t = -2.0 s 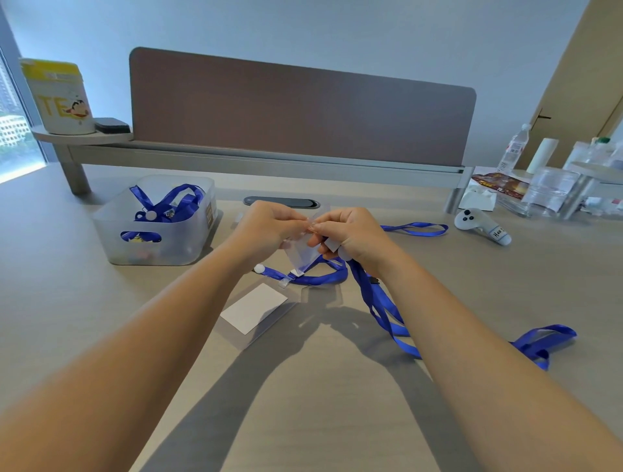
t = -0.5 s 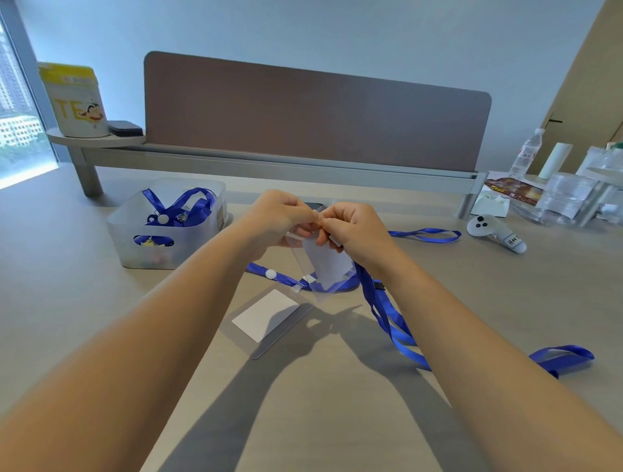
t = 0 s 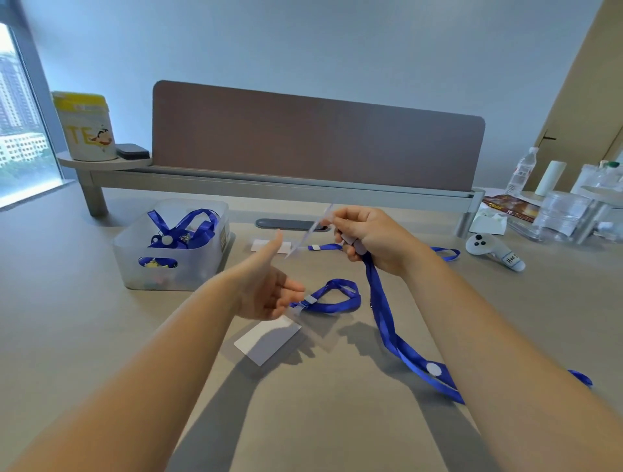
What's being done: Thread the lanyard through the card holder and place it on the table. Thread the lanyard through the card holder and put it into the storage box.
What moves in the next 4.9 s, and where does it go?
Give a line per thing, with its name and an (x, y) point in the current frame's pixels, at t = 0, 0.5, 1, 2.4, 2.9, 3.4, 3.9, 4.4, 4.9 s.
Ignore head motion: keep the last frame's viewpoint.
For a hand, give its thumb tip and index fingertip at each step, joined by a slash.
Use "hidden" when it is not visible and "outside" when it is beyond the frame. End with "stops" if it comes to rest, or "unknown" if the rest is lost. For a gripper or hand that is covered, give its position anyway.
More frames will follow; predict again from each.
clear card holder with white card: (310, 232) (281, 163) (272, 148) (275, 254) (269, 261) stops
blue lanyard: (387, 331) (395, 271) (423, 190) (396, 255) (400, 276) stops
clear card holder with white card: (267, 340) (267, 340) (267, 340) (267, 340) (267, 340) (267, 340) (269, 344) (266, 309) (253, 297)
blue lanyard: (329, 302) (329, 302) (329, 302) (329, 302) (329, 302) (329, 302) (303, 310) (317, 324) (323, 332)
blue lanyard: (404, 325) (404, 325) (404, 325) (404, 325) (473, 344) (402, 299) (504, 396) stops
left hand: (282, 229)/(306, 290) (294, 174)/(301, 177) (285, 159)/(290, 163) (283, 263)/(281, 267) (298, 290)/(287, 279) (295, 303)/(289, 293) (279, 355)/(250, 328) (269, 292)/(278, 285) (249, 277)/(256, 272)
right hand: (328, 219)/(320, 227) (366, 228)/(365, 203) (412, 205)/(396, 238) (412, 258)/(415, 254) (369, 290)/(369, 293) (420, 301)/(421, 308) (344, 308)/(344, 301) (322, 318)/(304, 298) (309, 298)/(305, 297)

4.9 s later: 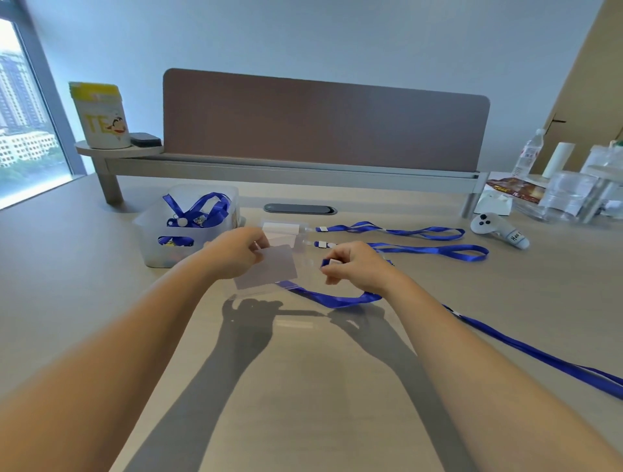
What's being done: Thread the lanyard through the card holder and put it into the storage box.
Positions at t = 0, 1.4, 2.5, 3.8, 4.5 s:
clear card holder with white card: (267, 269) (301, 268) (292, 271) (281, 229) (235, 238)
blue lanyard: (333, 301) (331, 311) (325, 306) (330, 308) (306, 296)
left hand: (263, 250)/(269, 246) (312, 228)/(307, 218) (292, 226)/(289, 230) (270, 237)/(277, 230) (231, 233)/(229, 240)
right hand: (320, 268)/(316, 268) (319, 236)/(315, 239) (298, 225)/(295, 238) (315, 239)/(322, 238) (304, 271)/(292, 269)

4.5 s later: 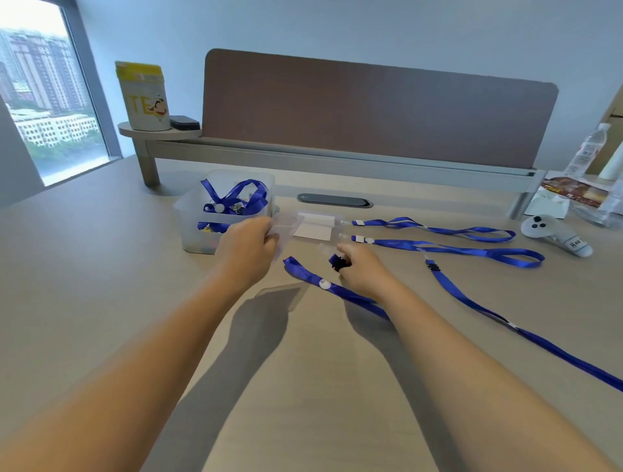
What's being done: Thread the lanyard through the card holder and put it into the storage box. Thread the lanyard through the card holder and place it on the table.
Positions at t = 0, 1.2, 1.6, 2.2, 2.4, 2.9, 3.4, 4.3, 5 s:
clear card holder with white card: (277, 229) (168, 231) (154, 222) (221, 198) (311, 224) (363, 249) (354, 245) (357, 255) (364, 225)
blue lanyard: (346, 294) (249, 169) (215, 193) (243, 199) stops
blue lanyard: (516, 328) (516, 328) (516, 328) (516, 328) (516, 328) (579, 356) (560, 336) (475, 338) (466, 341)
left hand: (274, 222)/(271, 230) (163, 197)/(168, 201) (148, 189)/(152, 189) (230, 195)/(235, 185) (302, 226)/(308, 215) (358, 246)/(364, 234) (350, 246)/(354, 237) (351, 222)/(350, 208) (351, 227)/(363, 211)
right hand: (346, 267)/(332, 264) (260, 142)/(261, 135) (235, 179)/(234, 176) (318, 210)/(307, 206) (405, 254)/(392, 249) (442, 285)/(435, 281) (416, 274)/(417, 284) (386, 225)/(389, 236) (381, 201)/(372, 230)

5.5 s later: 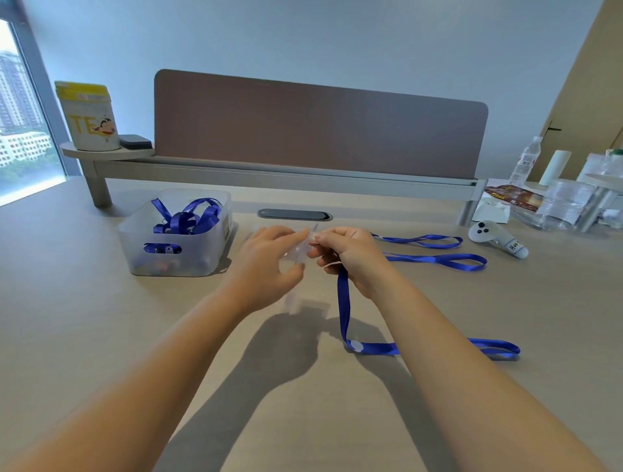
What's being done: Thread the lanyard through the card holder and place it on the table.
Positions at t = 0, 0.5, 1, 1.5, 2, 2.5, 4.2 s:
clear card holder with white card: (298, 255) (303, 250) (310, 249) (299, 241) (268, 218) (268, 194) (264, 271)
blue lanyard: (380, 348) (377, 338) (371, 334) (365, 333) (383, 344) (388, 316) (401, 286)
left hand: (301, 252)/(307, 223) (303, 228)/(309, 238) (303, 220)/(311, 231) (288, 213)/(297, 256) (280, 232)/(284, 232) (287, 208)/(286, 207) (280, 281)/(274, 282)
right hand: (313, 235)/(307, 244) (308, 233)/(299, 237) (305, 227)/(297, 238) (299, 221)/(295, 231) (323, 262)/(327, 240) (348, 244)/(330, 242) (423, 280)/(427, 278)

